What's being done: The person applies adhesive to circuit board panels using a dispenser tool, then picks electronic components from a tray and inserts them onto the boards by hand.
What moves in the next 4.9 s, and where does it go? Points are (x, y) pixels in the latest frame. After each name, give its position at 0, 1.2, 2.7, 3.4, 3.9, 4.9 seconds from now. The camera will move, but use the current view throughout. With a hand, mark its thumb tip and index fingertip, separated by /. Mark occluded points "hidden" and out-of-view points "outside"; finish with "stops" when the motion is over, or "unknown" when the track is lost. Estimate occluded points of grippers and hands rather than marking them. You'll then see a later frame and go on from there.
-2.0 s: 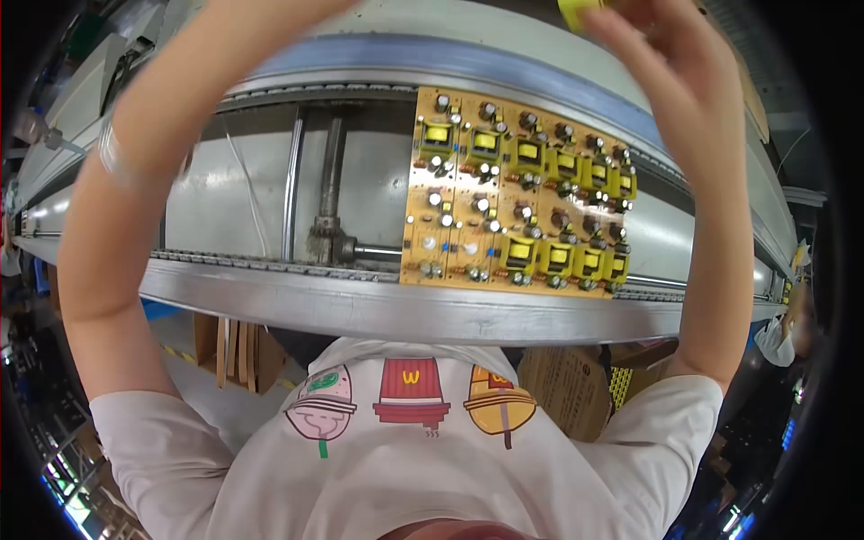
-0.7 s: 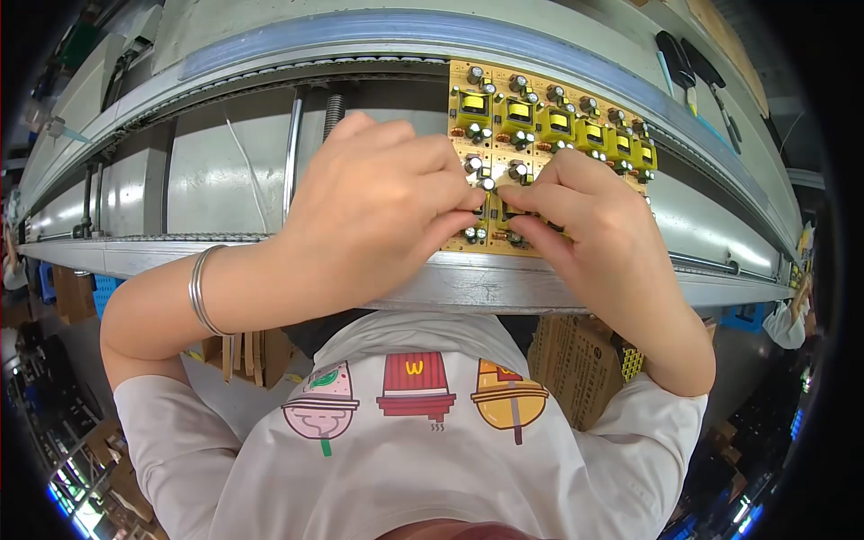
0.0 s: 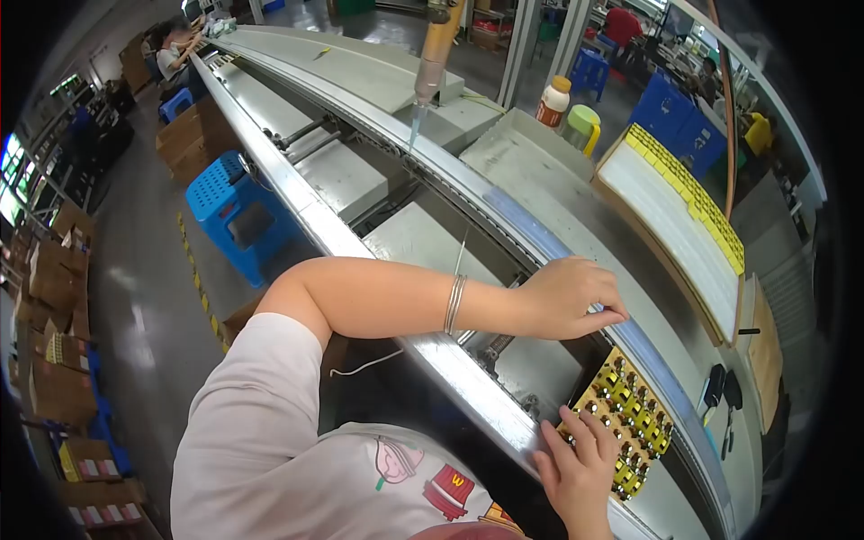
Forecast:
left hand: (614, 324)/(614, 318) (611, 346)/(613, 341) unknown
right hand: (542, 453)/(553, 433) (590, 482)/(595, 473) (617, 508)/(623, 499) (599, 421)/(615, 390) (615, 369)/(620, 349) (579, 390)/(573, 378)

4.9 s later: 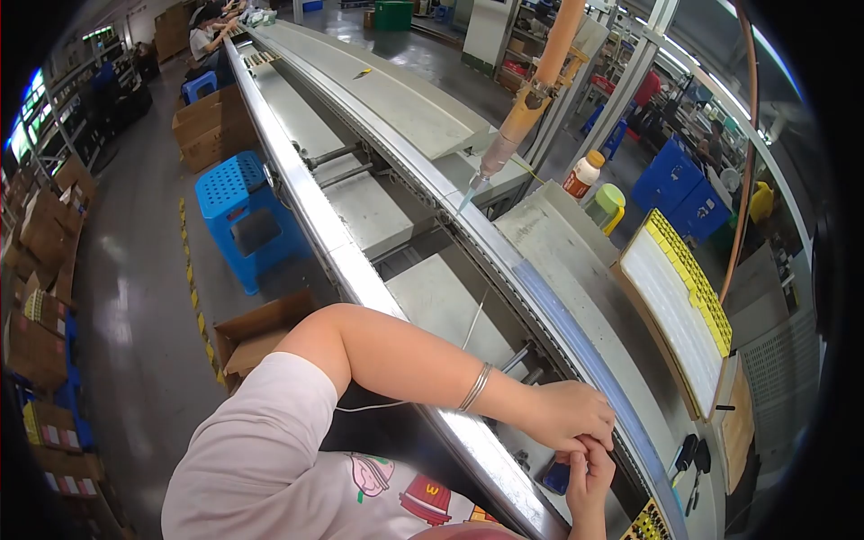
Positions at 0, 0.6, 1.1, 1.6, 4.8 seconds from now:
left hand: (581, 450)/(602, 445) (567, 462)/(596, 454) (575, 462)/(601, 455) unknown
right hand: (575, 450)/(571, 438) (557, 462)/(556, 450) (567, 455)/(571, 444) (576, 464)/(581, 449) unknown

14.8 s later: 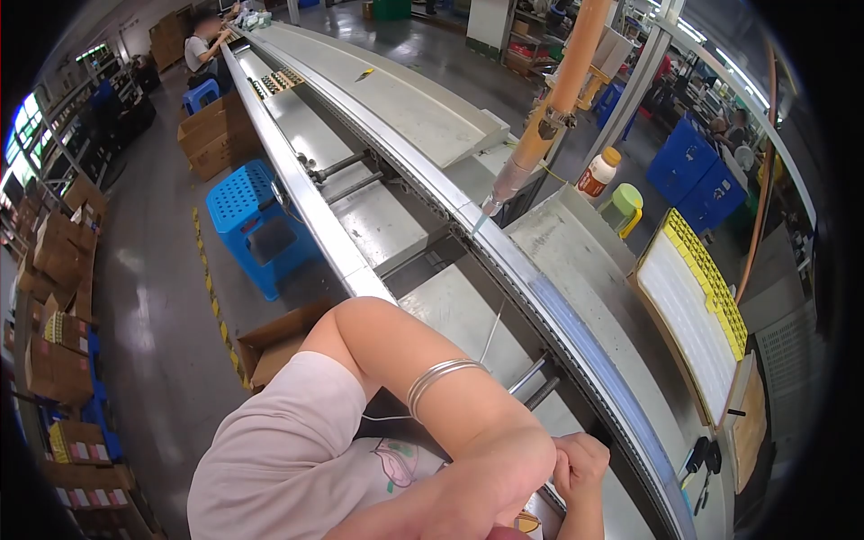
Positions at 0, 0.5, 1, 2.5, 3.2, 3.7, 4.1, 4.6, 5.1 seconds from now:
left hand: outside outside outside outside (179, 513)/(120, 495) outside (678, 521)/(765, 447) outside outside

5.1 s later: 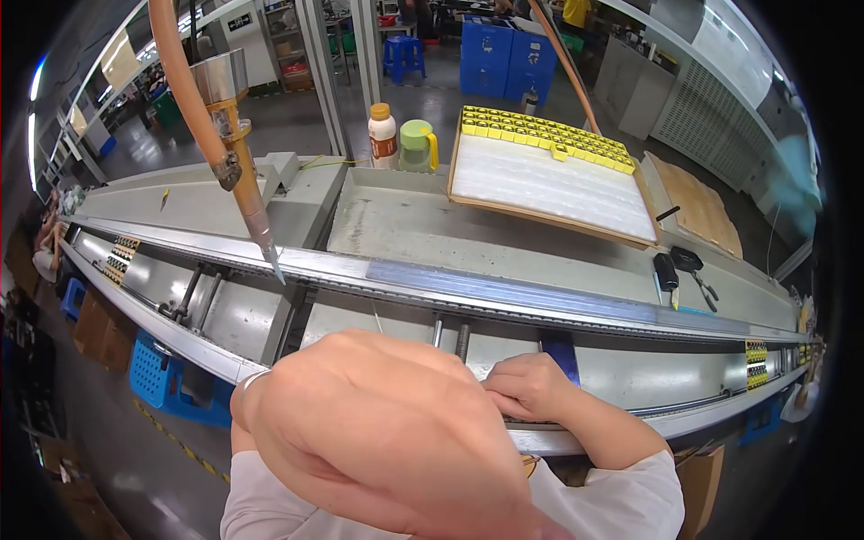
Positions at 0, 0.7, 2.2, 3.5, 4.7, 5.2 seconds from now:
left hand: (462, 536)/outside (478, 522)/(489, 486) outside outside/(420, 507) (151, 298)/(122, 291) (144, 288)/(131, 286)
right hand: (477, 397)/(480, 393) (482, 401)/(485, 390) (479, 401)/(488, 388) (490, 402)/(492, 387) (420, 442)/(405, 398) (429, 451)/(408, 393)

